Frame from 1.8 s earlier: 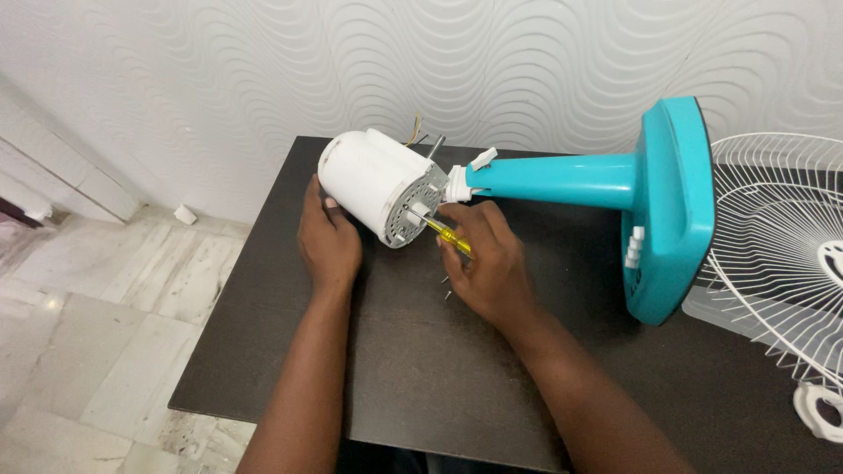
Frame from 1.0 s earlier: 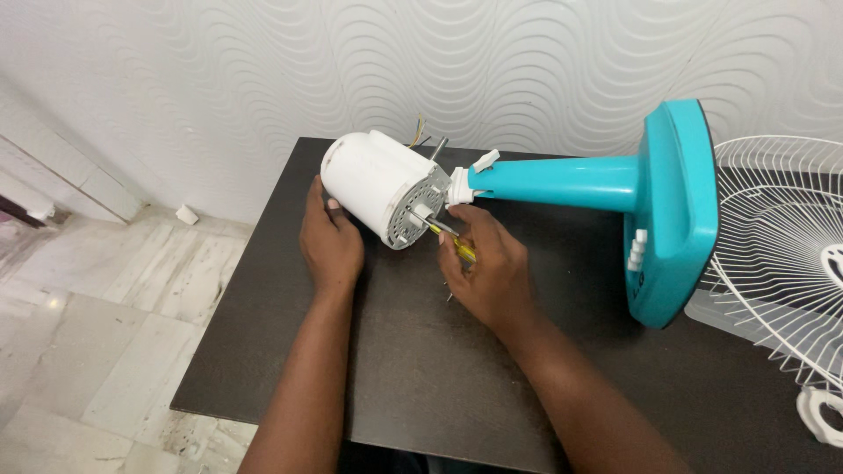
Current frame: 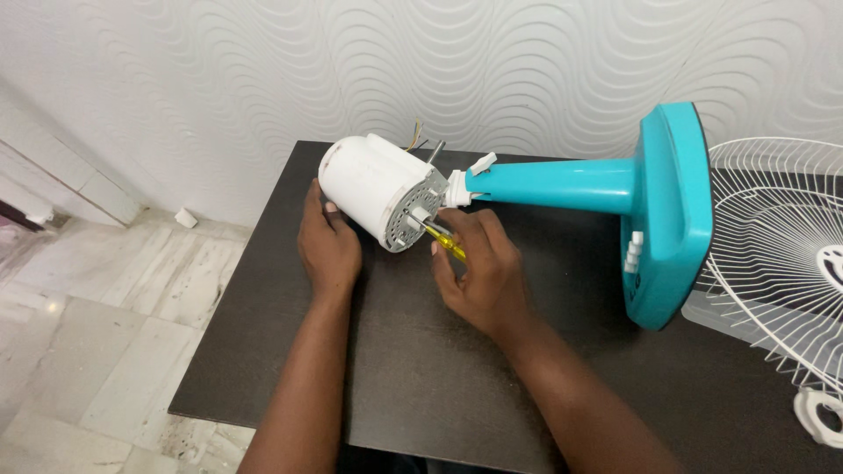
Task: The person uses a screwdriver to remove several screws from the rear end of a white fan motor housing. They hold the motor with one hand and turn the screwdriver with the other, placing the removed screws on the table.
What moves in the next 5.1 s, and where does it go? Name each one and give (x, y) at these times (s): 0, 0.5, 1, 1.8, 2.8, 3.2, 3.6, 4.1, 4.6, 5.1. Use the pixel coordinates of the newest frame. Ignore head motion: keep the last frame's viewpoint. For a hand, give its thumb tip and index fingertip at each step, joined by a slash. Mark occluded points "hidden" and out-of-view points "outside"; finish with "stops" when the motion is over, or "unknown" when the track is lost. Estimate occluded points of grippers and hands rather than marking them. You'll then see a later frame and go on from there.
yellow-handled screwdriver: (441, 238) (441, 239) (441, 238) (439, 238) (436, 226) (411, 218) (400, 218) (400, 218) (403, 215) (408, 212)
right hand: (437, 244)/(442, 212) (437, 250)/(439, 208) (435, 248)/(441, 206) (437, 247)/(437, 217) (425, 230)/(435, 214) (410, 225)/(416, 208) (403, 229)/(415, 211) (403, 230)/(418, 210) (405, 226)/(419, 211) (408, 220)/(419, 208)

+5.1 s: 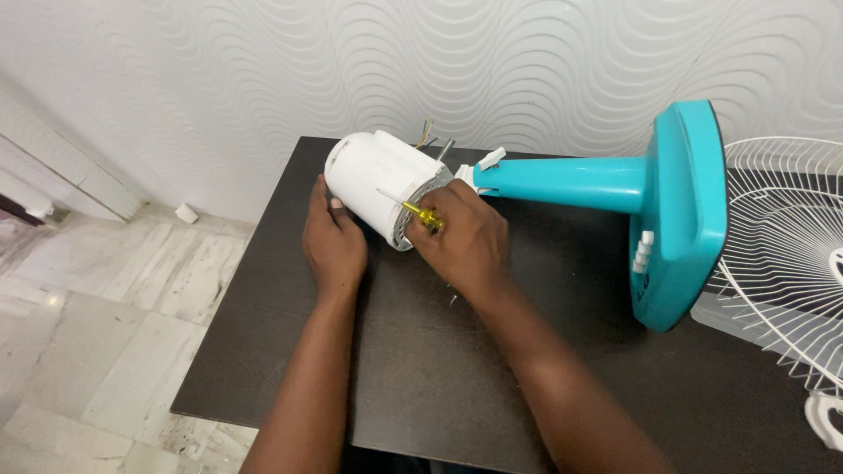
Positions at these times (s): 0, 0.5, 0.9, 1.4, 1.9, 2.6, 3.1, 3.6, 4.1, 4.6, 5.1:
yellow-handled screwdriver: (414, 209) (445, 216) (453, 228) (444, 224) (439, 227) (436, 225) (437, 228) (409, 221) (409, 219) (410, 221) (407, 231)
right hand: (413, 218)/(425, 205) (439, 225)/(446, 205) (450, 237)/(460, 226) (444, 236)/(456, 220) (441, 238)/(444, 220) (441, 232)/(454, 219) (432, 234)/(445, 212) (418, 232)/(426, 214) (414, 228)/(428, 211) (414, 231)/(424, 213) (415, 239)/(418, 219)

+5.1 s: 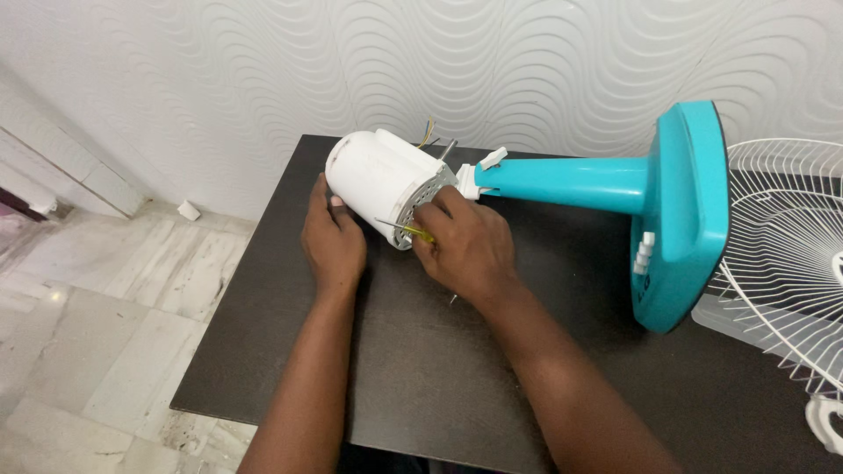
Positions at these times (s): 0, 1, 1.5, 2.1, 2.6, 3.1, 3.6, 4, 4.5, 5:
yellow-handled screwdriver: (410, 229) (485, 246) (466, 256) (460, 251) (462, 243) (443, 221) (443, 217) (479, 220) (447, 227) (444, 230)
small metal screw: hidden (461, 261) (448, 268) stops
left hand: (335, 199)/(325, 176) (335, 198)/(322, 176) (334, 198)/(322, 174) (334, 199)/(321, 175) (330, 196)/(312, 173) (339, 180)/(287, 173) (416, 222)/(311, 153) (407, 222)/(317, 156) (402, 224)/(318, 155) (401, 224)/(335, 156)
right hand: (417, 236)/(421, 217) (476, 273)/(478, 254) (461, 313)/(458, 264) (449, 286)/(454, 270) (466, 272)/(457, 256) (447, 218)/(455, 238) (448, 220)/(461, 231) (477, 233)/(495, 215) (452, 243)/(447, 216) (444, 243)/(440, 219)

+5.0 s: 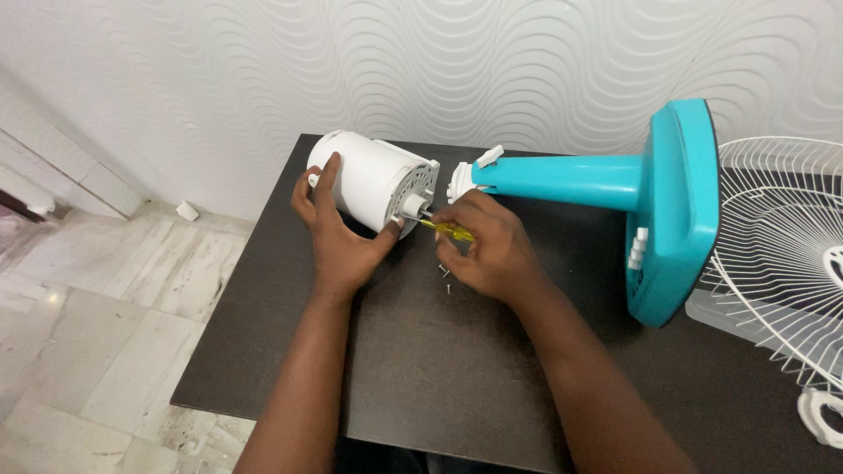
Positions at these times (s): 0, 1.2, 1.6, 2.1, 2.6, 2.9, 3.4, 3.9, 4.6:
yellow-handled screwdriver: (441, 228) (437, 233) (434, 234) (422, 228) (428, 228) stops
right hand: (441, 241)/(437, 217) (433, 242)/(436, 225) (428, 241)/(441, 237) (426, 239)/(436, 236) (428, 236)/(430, 214) (425, 239)/(419, 216) (424, 237)/(435, 223) (424, 234)/(433, 230) (425, 236)/(432, 201)

